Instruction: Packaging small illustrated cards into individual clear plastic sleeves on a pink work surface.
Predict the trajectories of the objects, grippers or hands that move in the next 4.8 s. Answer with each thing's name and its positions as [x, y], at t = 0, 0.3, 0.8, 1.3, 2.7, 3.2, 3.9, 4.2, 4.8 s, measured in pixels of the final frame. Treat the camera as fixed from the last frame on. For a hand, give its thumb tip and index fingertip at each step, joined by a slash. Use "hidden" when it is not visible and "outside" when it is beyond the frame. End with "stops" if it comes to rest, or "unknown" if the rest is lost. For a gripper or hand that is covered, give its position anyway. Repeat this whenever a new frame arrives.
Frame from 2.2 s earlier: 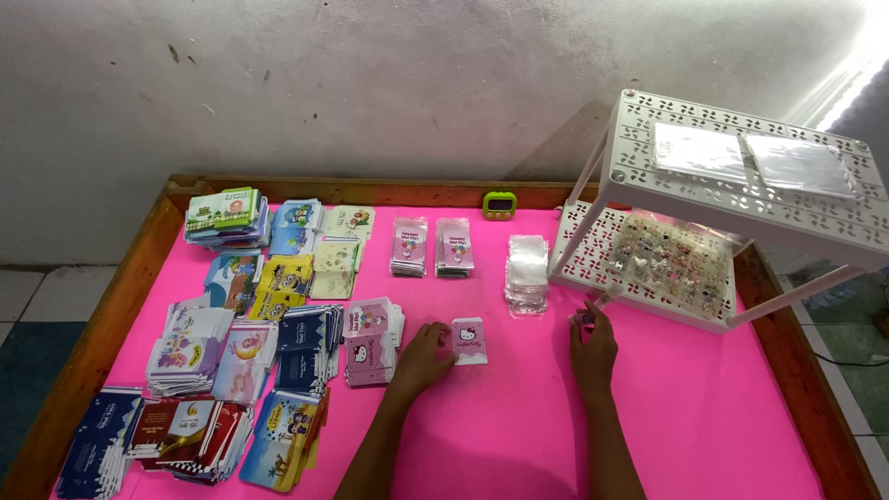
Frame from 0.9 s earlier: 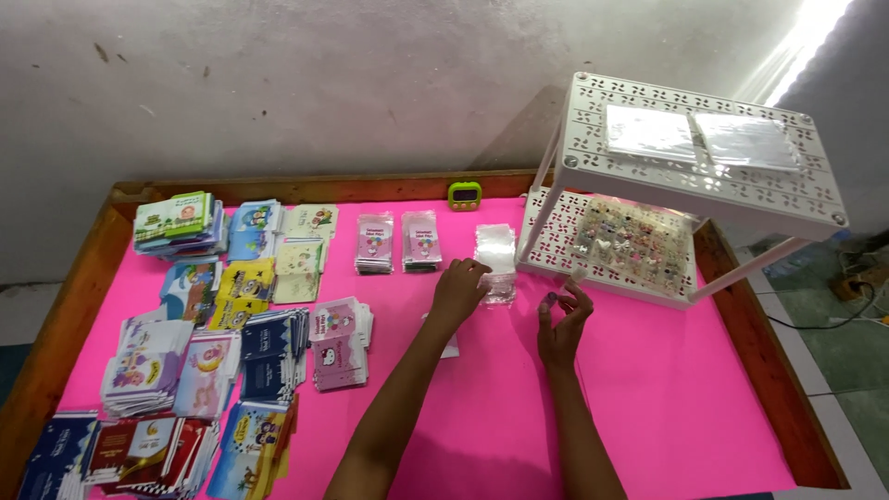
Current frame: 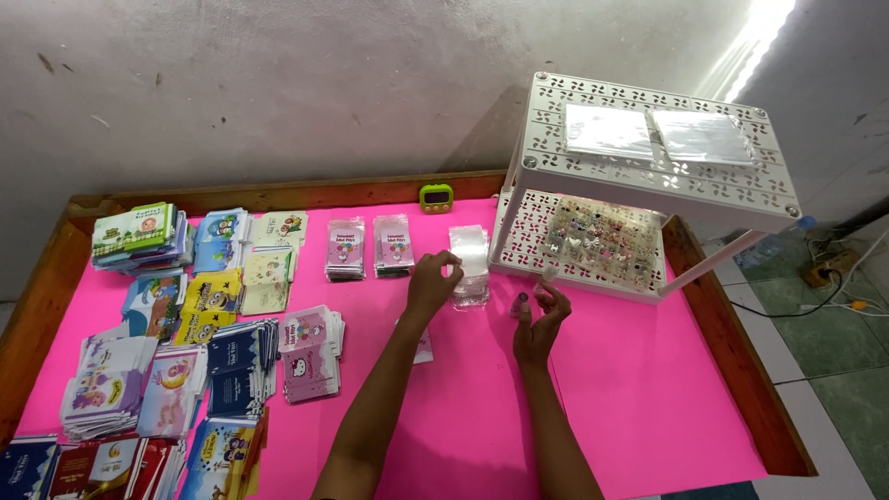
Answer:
pink Hello Kitty card envelope: [424, 346] [424, 346] [424, 346] [424, 346] [402, 342] [426, 332] [442, 286] [418, 282] [400, 290]
clear plastic sleeve: [468, 256] [420, 259] [383, 294] [402, 343] [386, 346] [388, 339] [392, 322] [397, 315] [401, 320]
left hand: [456, 271]/[457, 267] [411, 245]/[412, 240] [365, 280]/[351, 274] [399, 322]/[390, 316] [384, 317]/[383, 312] [362, 311]/[369, 313] [387, 307]/[365, 282] [399, 310]/[376, 279] [405, 313]/[391, 285]
right hand: [525, 301]/[547, 288] [528, 302]/[552, 289] [507, 316]/[531, 307] [429, 345]/[437, 314] [403, 341]/[418, 314] [433, 326]/[438, 311] [448, 285]/[454, 269] [425, 282]/[430, 273] [407, 286]/[406, 282]

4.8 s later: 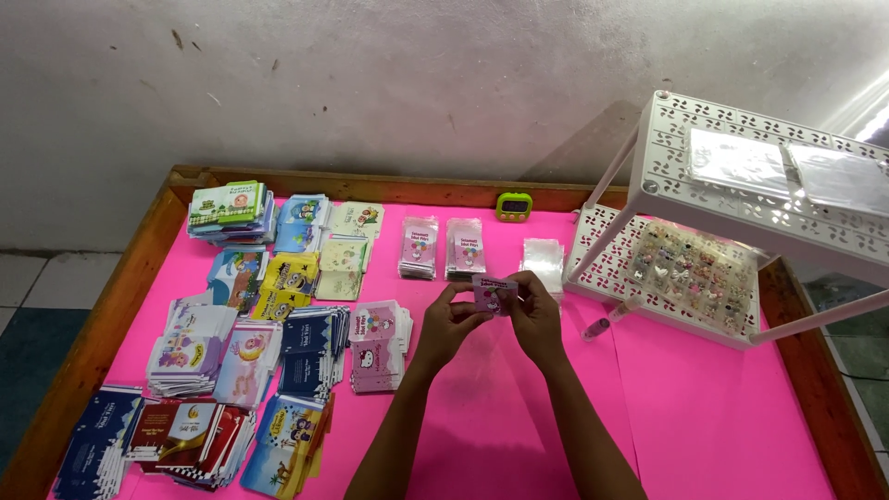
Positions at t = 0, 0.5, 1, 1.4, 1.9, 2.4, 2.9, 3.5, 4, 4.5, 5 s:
pink Hello Kitty card envelope: [493, 294] [493, 299] [496, 300] [492, 304] [486, 302] [482, 309] [484, 310] [472, 313] [473, 319] [490, 303] [467, 244]
clear plastic sleeve: [485, 324] [487, 328] [485, 329] [483, 331] [478, 331] [476, 335] [478, 335] [473, 340] [471, 333] [490, 304] [467, 244]
left hand: [490, 317]/[477, 288] [486, 317]/[477, 291] [486, 318]/[479, 292] [486, 318]/[479, 294] [480, 308]/[477, 292] [463, 292]/[479, 290] [470, 295]/[480, 290] [471, 296]/[482, 288] [469, 291]/[481, 283] [473, 302]/[473, 293] [455, 255]/[453, 249]
right hand: [499, 291]/[499, 287] [509, 293]/[507, 280] [512, 293]/[515, 277] [509, 301]/[509, 289] [506, 299]/[503, 292] [505, 302]/[494, 291] [510, 300]/[497, 295] [487, 311]/[480, 306] [486, 307]/[484, 302] [503, 282]/[509, 274] [530, 273]/[536, 261]

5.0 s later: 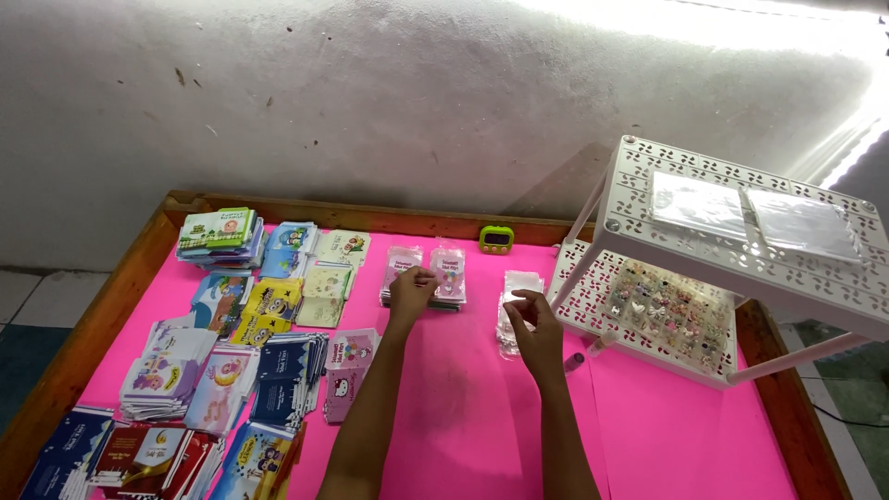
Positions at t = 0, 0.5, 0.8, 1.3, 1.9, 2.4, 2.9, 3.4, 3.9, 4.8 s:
pink Hello Kitty card envelope: [347, 374] [347, 374] [347, 374] [347, 374] [347, 374] [347, 374] [347, 374] [347, 374] [360, 385] [351, 344]
left hand: [437, 284]/[435, 278] [428, 286]/[424, 277] [442, 271]/[445, 264] [453, 260]/[454, 259] [458, 273]/[464, 252] [452, 272]/[442, 248] [452, 278]/[441, 258] [449, 285]/[436, 267] [366, 289]/[363, 271] [340, 306]/[338, 294]
right hand: [506, 307]/[513, 295] [497, 312]/[502, 299] [473, 322]/[475, 308] [487, 320]/[486, 308] [485, 321]/[485, 309] [484, 324]/[483, 311] [464, 325]/[472, 300] [454, 314]/[466, 285] [368, 378]/[368, 342] [392, 336]/[382, 332]

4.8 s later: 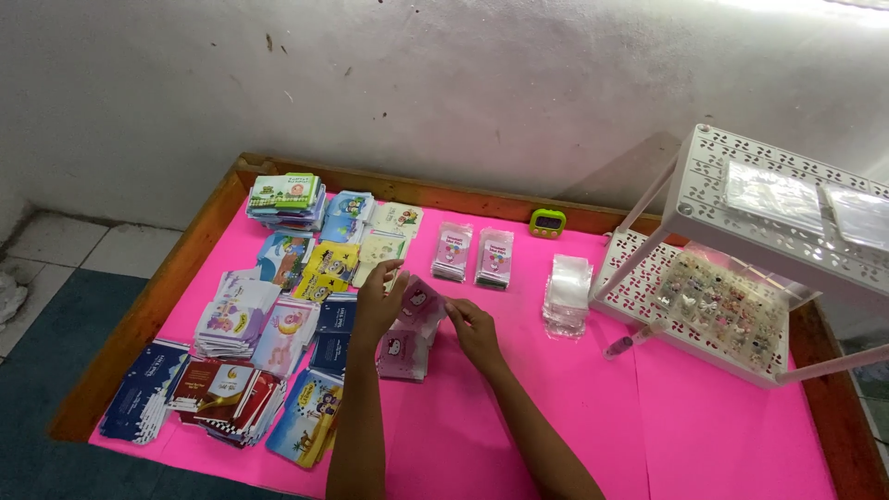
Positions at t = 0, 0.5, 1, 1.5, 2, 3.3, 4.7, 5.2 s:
glue stick: [620, 346] [620, 346] [620, 346] [620, 346] [620, 346] [500, 332] [486, 328] [486, 336]
pink Hello Kitty card envelope: [420, 304] [436, 299] [467, 298] [529, 301] [524, 323] [510, 333] stops
pink Hello Kitty card envelope: [406, 340] [412, 335] [409, 314] stops
left hand: [405, 271]/[402, 261] [411, 309]/[405, 299] [466, 295]/[464, 297] [493, 300]/[476, 285] [502, 323]/[503, 318] [483, 351]/[483, 333] [478, 351]/[476, 330] [472, 341]/[474, 332]
right hand: [449, 306]/[439, 301] [466, 300]/[457, 294] [495, 303]/[483, 289] [531, 316]/[546, 297] [537, 338]/[553, 322] [493, 343]/[499, 327] [487, 341]/[482, 325] [486, 348]/[479, 335]

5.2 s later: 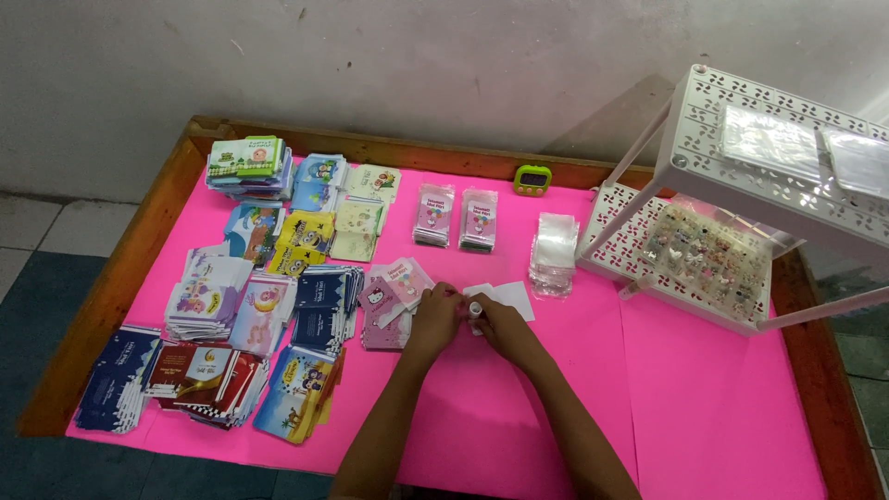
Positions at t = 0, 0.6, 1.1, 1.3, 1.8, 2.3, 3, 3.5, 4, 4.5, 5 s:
glue stick: [475, 310] [476, 306] [475, 300] [475, 303] [471, 286] [472, 285] [474, 287] [476, 287] [482, 314] [475, 290] [480, 308]
pink Hello Kitty card envelope: [393, 290] [393, 290] [393, 290] [393, 290] [393, 290] [418, 283] [403, 292] [387, 306] stops
left hand: [460, 314]/[462, 305] [462, 322]/[464, 301] [463, 321]/[459, 295] [464, 321]/[459, 295] [455, 307]/[448, 276] [428, 303]/[410, 262] [417, 284]/[378, 270] [468, 321]/[461, 293] [471, 324]/[463, 295] [470, 329]/[460, 295] [464, 330]/[461, 310]
right hand: [476, 321]/[467, 308] [477, 319]/[470, 304] [474, 313]/[472, 299] [477, 316]/[472, 301] [473, 298]/[469, 286] [473, 299]/[471, 286] [474, 298]/[471, 287] [475, 300]/[474, 290] [484, 328]/[479, 313] [477, 304]/[473, 291] [482, 320]/[478, 310]

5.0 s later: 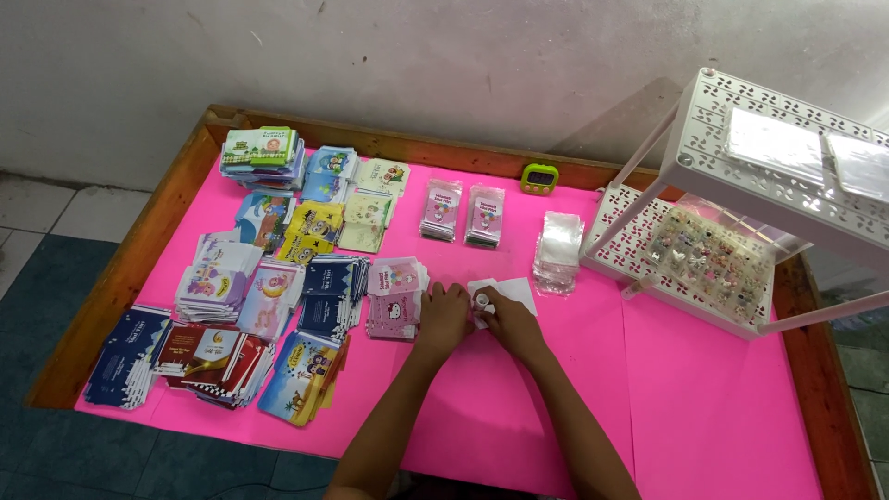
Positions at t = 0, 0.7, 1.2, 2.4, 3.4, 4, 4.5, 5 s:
glue stick: [482, 301] [508, 313] [498, 317] [482, 315] [481, 316] [505, 313] [512, 313] [530, 317]
left hand: [466, 323]/[463, 303] [474, 326]/[461, 303] [471, 321]/[460, 298] [465, 315]/[458, 299] [467, 311]/[459, 301] [483, 322]/[460, 295] [484, 320]/[480, 298] [483, 320]/[480, 296]
right hand: [484, 314]/[480, 303] [500, 321]/[502, 306] [489, 325]/[492, 311] [480, 325]/[478, 314] [481, 328]/[475, 314] [495, 323]/[500, 313] [501, 322]/[508, 310] [521, 324]/[528, 313]

